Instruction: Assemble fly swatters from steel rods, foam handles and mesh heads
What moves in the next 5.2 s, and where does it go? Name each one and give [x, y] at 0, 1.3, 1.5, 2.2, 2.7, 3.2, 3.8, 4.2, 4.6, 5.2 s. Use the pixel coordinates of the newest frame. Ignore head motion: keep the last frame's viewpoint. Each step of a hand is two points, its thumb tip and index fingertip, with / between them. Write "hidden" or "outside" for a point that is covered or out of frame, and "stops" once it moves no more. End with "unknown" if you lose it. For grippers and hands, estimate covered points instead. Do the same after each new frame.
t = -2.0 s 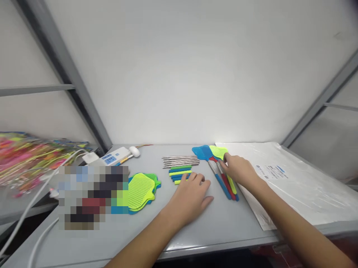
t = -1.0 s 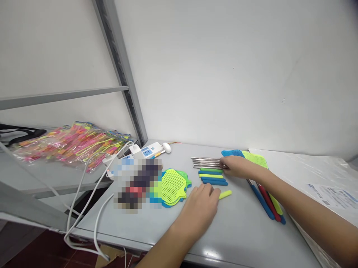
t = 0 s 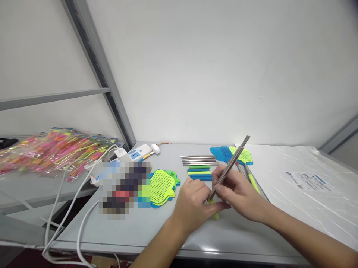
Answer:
yellow foam handle: [214, 208] [224, 209] [218, 214] [190, 212] [147, 214] [174, 215] [210, 198] [204, 201] stops
telescopic steel rod: [229, 167] [241, 185] [236, 190] [200, 184] [146, 174] [191, 186] [226, 194] stops
yellow mesh swatter head: [161, 185] [161, 185] [161, 185] [161, 185] [161, 185] [161, 185] [161, 185] [162, 180] [164, 183] [242, 206]
left hand: [227, 200]/[207, 205] [236, 208]/[225, 223] [228, 214]/[223, 230] [199, 208]/[198, 224] [146, 191]/[152, 192] [183, 210]/[182, 201] [211, 199]/[209, 193] [172, 196]/[173, 189] [176, 198]/[181, 193] [232, 235]/[238, 233]
right hand: [216, 187]/[217, 188] [247, 151]/[253, 174] [238, 158]/[239, 184] [198, 167]/[195, 184] [177, 195]/[176, 192] [190, 192]/[187, 190] [227, 206]/[223, 202] [227, 210]/[223, 206] [227, 210]/[224, 207] [255, 218]/[246, 199]

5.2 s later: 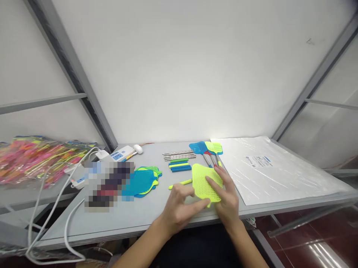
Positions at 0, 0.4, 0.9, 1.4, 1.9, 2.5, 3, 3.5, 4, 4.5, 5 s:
yellow foam handle: [180, 184] [189, 181] hidden hidden hidden hidden hidden hidden hidden hidden hidden
yellow mesh swatter head: [206, 183] [217, 173] [229, 163] [222, 164] [221, 164] [220, 165] [221, 165] [225, 165] stops
left hand: [199, 204]/[202, 201] [191, 186]/[191, 182] [195, 189]/[196, 187] [195, 191]/[196, 189] [195, 190]/[195, 188] [195, 190]/[196, 186] [195, 190]/[196, 186] [194, 190]/[196, 186] [194, 190]/[196, 186] [195, 190]/[196, 185] [194, 191]/[195, 189]
right hand: [214, 189]/[207, 176] [229, 191]/[215, 171] [238, 178]/[225, 162] [230, 178]/[218, 163] [231, 177]/[217, 163] [229, 177]/[217, 164] [221, 173]/[216, 164] [216, 174]/[214, 166] [222, 174]/[214, 167] [221, 174]/[214, 167] [219, 177]/[212, 169]

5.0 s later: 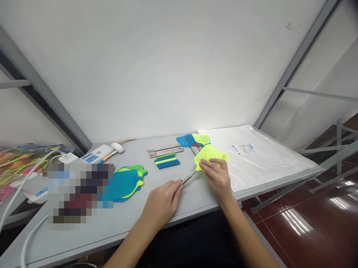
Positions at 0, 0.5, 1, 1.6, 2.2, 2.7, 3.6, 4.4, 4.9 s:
yellow foam handle: hidden hidden [130, 247] outside [138, 254] [137, 253] hidden hidden hidden
telescopic steel rod: [189, 177] [176, 180] [168, 193] [178, 205] [179, 178] [183, 175] [204, 161] [208, 164] [210, 167]
yellow mesh swatter head: [211, 158] [196, 159] [187, 164] [194, 173] [199, 143] [206, 138] [251, 115] [268, 117] [274, 127]
left hand: [181, 188]/[183, 185] [171, 186]/[173, 196] [167, 197]/[171, 206] [181, 199]/[181, 212] [174, 189]/[173, 205] [174, 192]/[174, 208] [167, 202]/[166, 216] [159, 208]/[159, 216] [155, 208]/[156, 216]
right hand: [207, 170]/[199, 163] [193, 171]/[182, 168] [187, 180]/[173, 177] [184, 185]/[182, 182] [188, 152]/[187, 153] [180, 174]/[178, 182] unknown

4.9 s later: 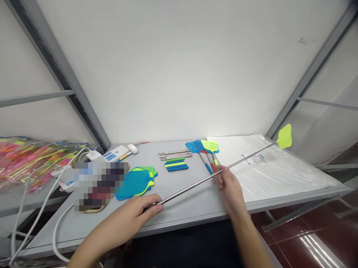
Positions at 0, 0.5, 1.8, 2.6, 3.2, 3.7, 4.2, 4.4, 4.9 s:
yellow foam handle: hidden hidden [161, 195] [143, 198] [124, 198] [127, 201] [169, 200] [184, 201] [221, 154]
telescopic steel rod: [218, 173] [231, 172] [243, 185] [207, 186] [182, 187] [188, 194] [194, 193] [206, 185] [219, 143]
yellow mesh swatter head: [285, 137] [326, 128] [335, 175] [282, 174] [246, 177] [259, 188] [229, 185] [233, 167] [211, 126]
left hand: [166, 206]/[165, 214] [166, 203]/[168, 214] [151, 191]/[147, 206] [132, 181]/[131, 199] [109, 181]/[116, 189] [106, 184]/[114, 191] [152, 189]/[159, 200] [183, 194]/[184, 203] [207, 176]/[209, 180]
right hand: [220, 169]/[213, 170] [209, 178]/[202, 183] [273, 168]/[265, 171] [242, 164]/[236, 173] [230, 167]/[211, 165] [241, 179]/[236, 162] [214, 180]/[205, 164] [207, 177]/[197, 165] [221, 157]/[226, 148]

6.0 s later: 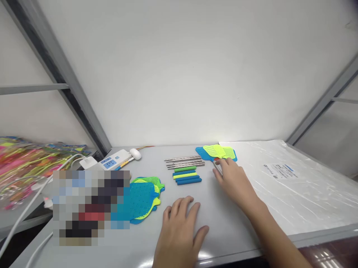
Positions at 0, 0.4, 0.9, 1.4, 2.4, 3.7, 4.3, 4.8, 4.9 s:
yellow foam handle: [233, 174] [235, 177] [238, 182] stops
blue foam handle: [189, 182] [189, 182] [189, 182] [191, 187] [188, 210] [184, 209] [177, 213] [190, 203] [185, 197]
telescopic steel rod: [186, 166] [186, 166] [186, 166] [190, 166] [218, 171] [216, 176] [208, 186] [215, 178] [213, 177]
left hand: [202, 225]/[201, 206] [194, 222]/[203, 217] [188, 217]/[197, 215] [186, 197]/[187, 196] [191, 215]/[192, 198] [183, 210]/[185, 207] [176, 207]/[178, 206] [186, 200]/[186, 199] [181, 194]/[180, 188]
right hand: [216, 168]/[216, 165] [198, 162]/[199, 164] [200, 162]/[200, 166] [205, 159]/[206, 163] [204, 186]/[202, 192] [207, 181]/[197, 186] [211, 171]/[204, 191] [214, 167]/[212, 185] [213, 167]/[209, 182]

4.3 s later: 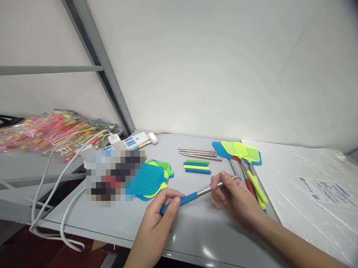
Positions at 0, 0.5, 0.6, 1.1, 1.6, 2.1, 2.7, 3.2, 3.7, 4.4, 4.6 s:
blue foam handle: [180, 203] [194, 197] [190, 190] [172, 199] [175, 206] [184, 206] [186, 207] [168, 222] [149, 239] [157, 237] hidden
telescopic steel rod: [217, 185] [227, 179] [225, 177] [201, 202] [200, 209] [199, 207] [198, 205] [174, 223] [147, 197] [158, 192] [179, 189]
blue mesh swatter head: [147, 179] [147, 179] [147, 179] [147, 179] [147, 179] [147, 179] [147, 179] [147, 179] [144, 183] [197, 140] [220, 145]
left hand: [179, 198]/[181, 196] [190, 194]/[191, 192] [185, 187]/[185, 180] [157, 180]/[151, 170] [139, 160]/[181, 163] [160, 164]/[201, 179] [193, 206]/[193, 213] [178, 229]/[186, 239] [141, 199]/[156, 195] [153, 196]/[163, 184] [178, 194]/[184, 186]
right hand: [224, 171]/[212, 190] [228, 166]/[222, 186] [228, 166]/[219, 181] [201, 209]/[196, 208] [198, 211]/[206, 219] [199, 213]/[204, 218] [198, 206]/[210, 207] [177, 211]/[181, 223] [147, 175]/[161, 168] [204, 146]/[212, 161] [226, 149]/[235, 166]

